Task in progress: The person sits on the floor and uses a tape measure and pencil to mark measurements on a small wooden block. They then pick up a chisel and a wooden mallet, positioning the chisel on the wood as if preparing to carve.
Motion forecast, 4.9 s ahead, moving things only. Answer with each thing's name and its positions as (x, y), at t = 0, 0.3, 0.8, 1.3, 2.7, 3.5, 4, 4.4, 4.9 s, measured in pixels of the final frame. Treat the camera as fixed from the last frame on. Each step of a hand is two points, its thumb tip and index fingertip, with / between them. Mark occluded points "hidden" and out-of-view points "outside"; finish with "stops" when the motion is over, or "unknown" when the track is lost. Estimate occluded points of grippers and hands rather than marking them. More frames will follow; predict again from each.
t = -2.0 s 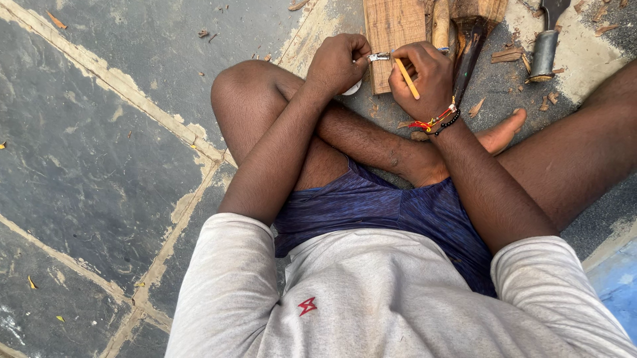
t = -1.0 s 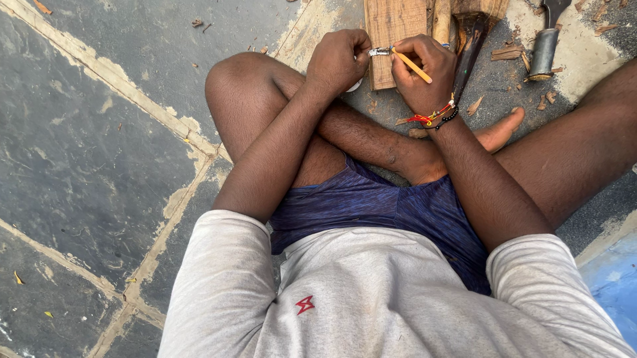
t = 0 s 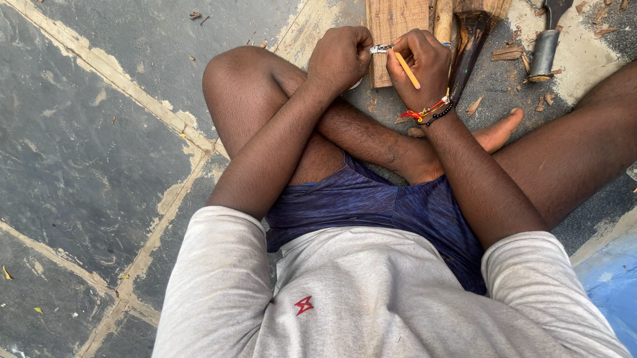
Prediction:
yellow pencil: (407, 70) (407, 69) (407, 67) (408, 67) (406, 67) (407, 71) (405, 72) (402, 74) (402, 82)
right hand: (391, 49)/(399, 53) (391, 48)/(399, 53) (390, 49)/(399, 52) (390, 45)/(399, 50) (390, 47)/(399, 53) (391, 50)/(399, 55) (388, 54)/(397, 58) (388, 59)/(396, 60) (387, 70)/(395, 72)

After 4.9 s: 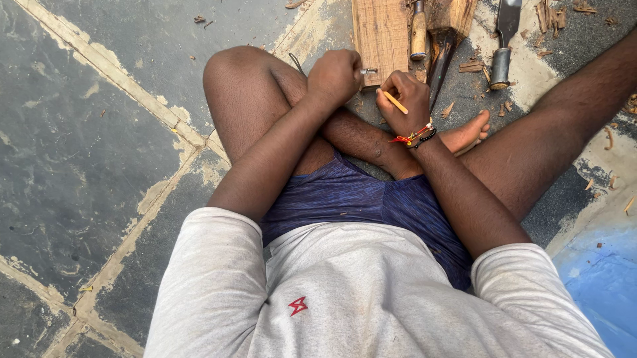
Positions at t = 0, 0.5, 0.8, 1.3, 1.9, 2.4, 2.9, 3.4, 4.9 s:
small tape measure: (361, 72) (340, 40) (333, 40) (343, 48) (340, 40) (338, 39) (329, 37) (333, 45) (362, 75)
yellow pencil: (394, 101) (409, 89) (404, 75) (401, 79) (413, 76) (405, 80) (369, 70) (429, 81) (393, 82)
flat wooden block: (380, 32) (380, 32) (380, 32) (380, 32) (380, 32) (380, 32) (362, 47) (384, 44) (384, 44)
left hand: (355, 71)/(355, 74) (338, 39)/(336, 46) (330, 39)/(329, 49) (340, 47)/(343, 48) (338, 36)/(333, 49) (338, 35)/(333, 48) (326, 17)/(325, 31) (333, 15)/(334, 27) (359, 70)/(358, 73)
right hand: (381, 89)/(389, 92) (379, 74)/(387, 81) (388, 58)/(388, 58) (381, 68)/(384, 66) (399, 62)/(394, 61) (381, 72)/(400, 54) (342, 92)/(370, 43) (411, 78)/(420, 61) (373, 79)/(379, 61)

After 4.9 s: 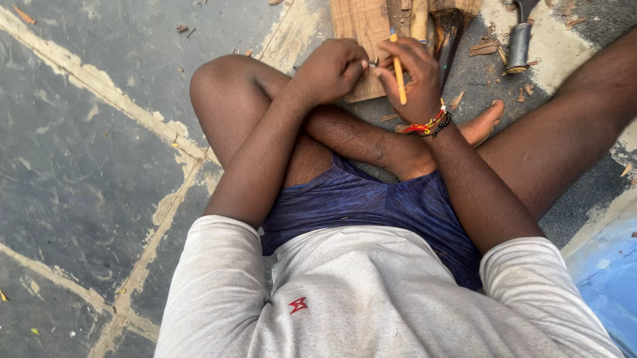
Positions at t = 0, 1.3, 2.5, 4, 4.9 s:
small tape measure: (365, 65) (366, 37) (358, 51) stops
yellow pencil: (398, 68) (422, 42) (401, 74) (418, 55) (411, 53)
left hand: (362, 60)/(362, 64) (347, 38)/(346, 38) (345, 53)/(348, 53) (342, 50)/(347, 50) (341, 49)/(346, 47)
right hand: (377, 67)/(381, 48) (407, 28)/(410, 27) (384, 58)/(384, 54) (398, 41)/(394, 44) (390, 46)/(391, 48)

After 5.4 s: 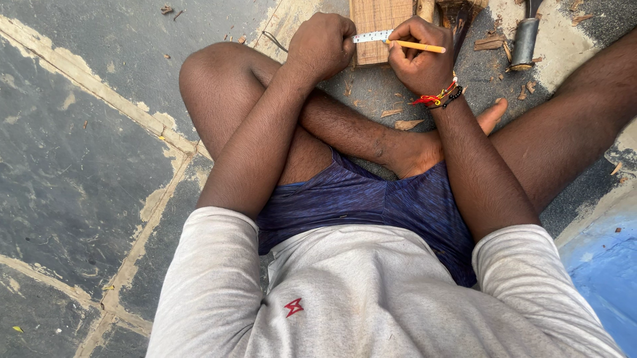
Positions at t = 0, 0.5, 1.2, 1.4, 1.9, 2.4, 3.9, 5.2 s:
yellow pencil: (416, 46) (416, 46) (418, 47) (422, 47) (432, 44) (411, 57) (389, 79) (409, 55)
right hand: (395, 39)/(395, 39) (396, 39)/(396, 39) (395, 39)/(397, 40) (399, 36)/(400, 39) (412, 33)/(407, 36) (395, 45)/(393, 46) (381, 77)/(372, 60) (391, 44)/(392, 45)

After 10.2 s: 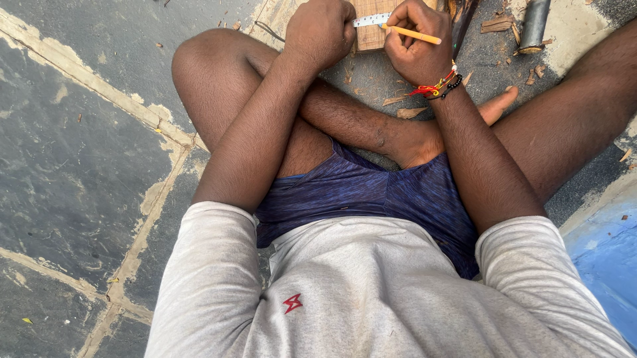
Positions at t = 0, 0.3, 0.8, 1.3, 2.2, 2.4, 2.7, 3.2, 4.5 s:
yellow pencil: (413, 34) (412, 34) (412, 34) (416, 34) (446, 50) (414, 48) (405, 39) (404, 31) (395, 31)
right hand: (397, 26)/(394, 24) (395, 26)/(394, 25) (397, 26)/(394, 26) (398, 25)/(398, 26) (430, 21)/(430, 15) (398, 25)/(397, 17) (381, 23)/(382, 22) (381, 16)/(395, 19) (378, 17)/(383, 18)

